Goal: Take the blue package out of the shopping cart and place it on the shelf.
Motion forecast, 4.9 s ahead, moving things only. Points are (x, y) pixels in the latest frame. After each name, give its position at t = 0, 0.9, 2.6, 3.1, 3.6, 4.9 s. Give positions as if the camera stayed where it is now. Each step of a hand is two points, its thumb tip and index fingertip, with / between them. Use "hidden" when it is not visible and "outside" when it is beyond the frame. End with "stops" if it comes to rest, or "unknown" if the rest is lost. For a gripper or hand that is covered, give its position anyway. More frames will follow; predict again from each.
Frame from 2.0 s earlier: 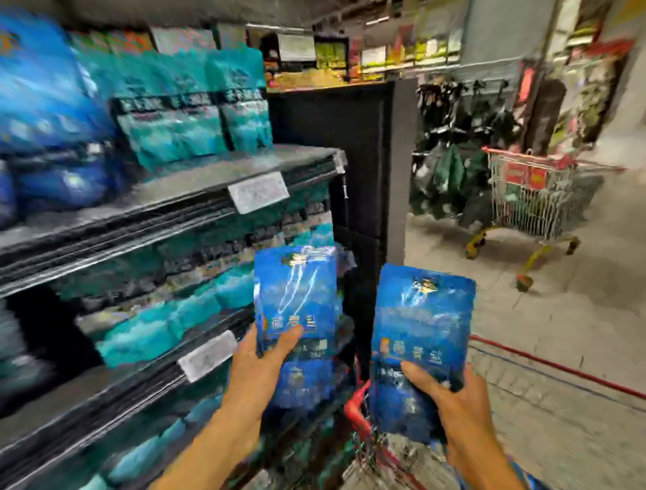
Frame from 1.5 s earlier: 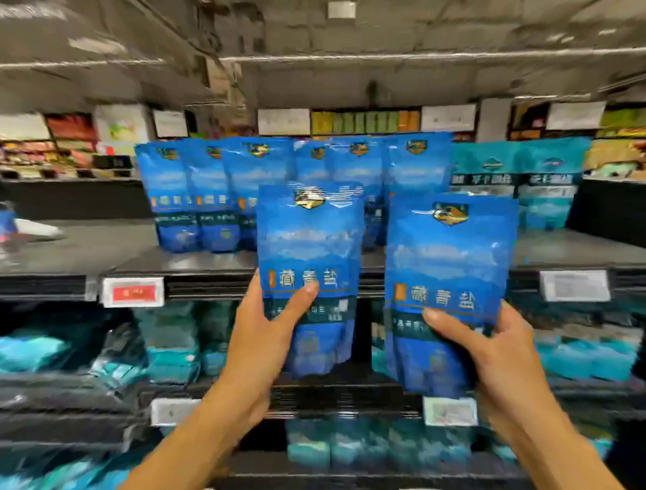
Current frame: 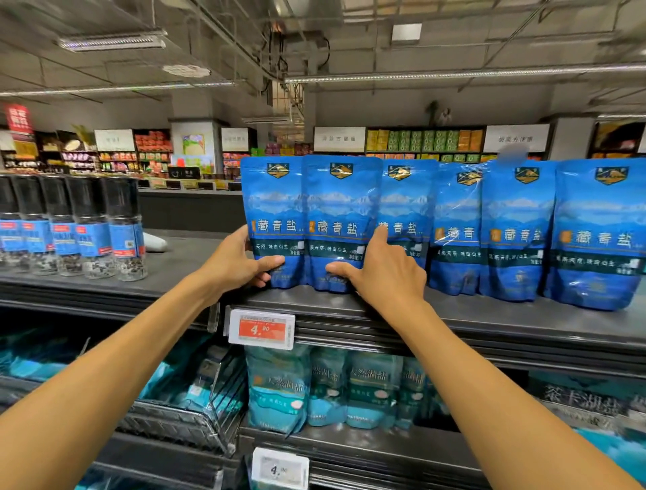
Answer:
left hand: (282, 257)/(275, 235) (278, 249)/(244, 232) unknown

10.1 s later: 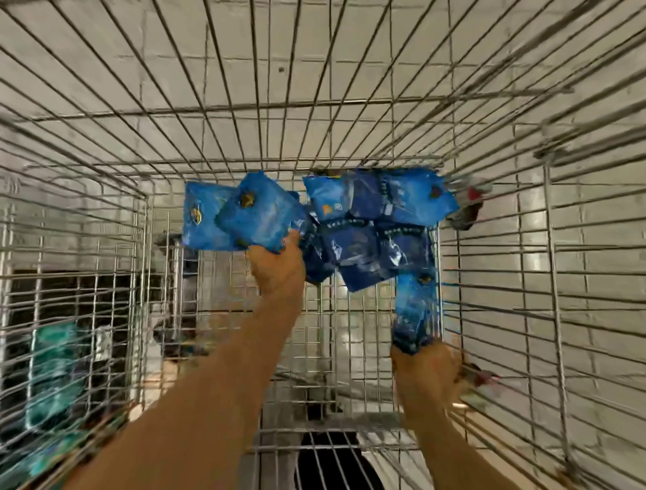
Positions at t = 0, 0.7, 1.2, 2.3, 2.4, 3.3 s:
blue salt pouch: (271, 220) (131, 342) hidden hidden hidden hidden
blue salt pouch: (415, 311) (401, 359) hidden hidden hidden hidden
left hand: (292, 229)/(268, 223) (184, 318)/(180, 298) unknown
right hand: (394, 344)/(414, 350) (373, 435)/(388, 391) unknown

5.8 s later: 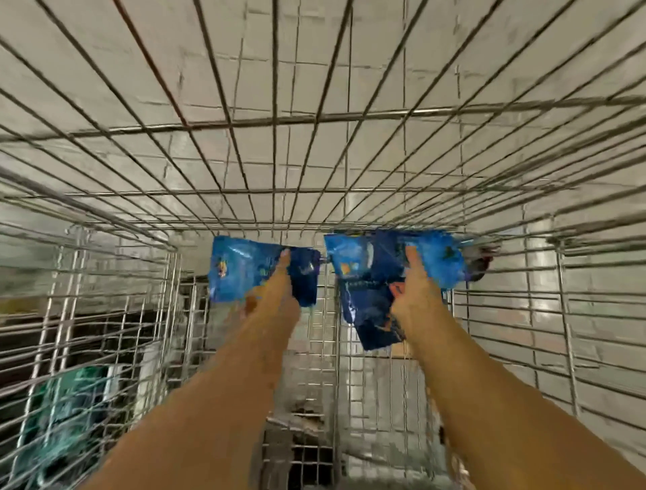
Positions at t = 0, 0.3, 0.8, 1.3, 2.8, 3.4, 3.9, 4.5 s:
blue salt pouch: (417, 258) (419, 258) (432, 331) hidden hidden hidden hidden hidden
right hand: (403, 248)/(399, 262) (384, 252)/(393, 260) (414, 368)/(408, 336) unknown

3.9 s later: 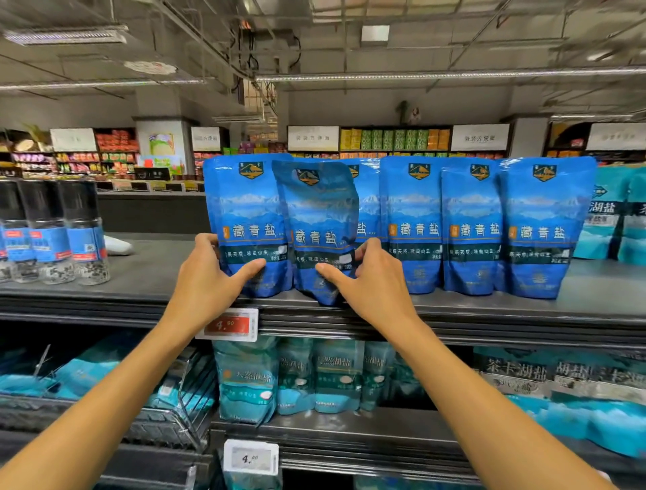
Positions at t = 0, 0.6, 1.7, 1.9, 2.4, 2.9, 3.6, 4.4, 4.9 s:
blue salt pouch: (320, 230) (320, 230) (375, 226) (375, 225) (380, 226) (383, 227) hidden hidden hidden
left hand: (262, 261)/(228, 243) (249, 256)/(219, 245) (388, 276)/(347, 256) (386, 274)/(347, 253) (376, 257)/(348, 265) (350, 250)/(340, 274) outside unknown
right hand: (317, 264)/(357, 264) (320, 253)/(338, 248) (382, 253)/(407, 244) (381, 251)/(409, 240) (384, 253)/(417, 247) (422, 253)/(441, 252) unknown

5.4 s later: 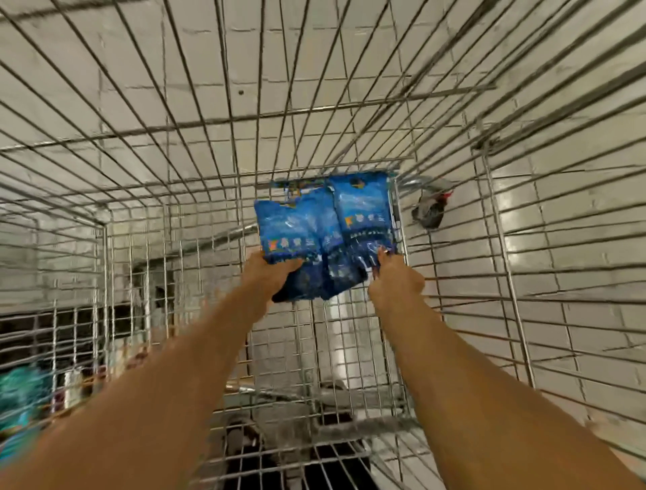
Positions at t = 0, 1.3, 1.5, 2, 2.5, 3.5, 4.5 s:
blue salt pouch: (293, 248) (259, 317) (255, 327) (62, 306) hidden hidden hidden
blue salt pouch: (363, 224) (367, 320) (361, 334) (417, 373) hidden hidden hidden
left hand: (300, 260)/(289, 258) (267, 333)/(262, 324) (265, 338)/(259, 329) (84, 360)/(80, 331) unknown
right hand: (386, 258)/(394, 254) (352, 340)/(372, 326) (349, 347)/(353, 336) (378, 339)/(366, 319) unknown

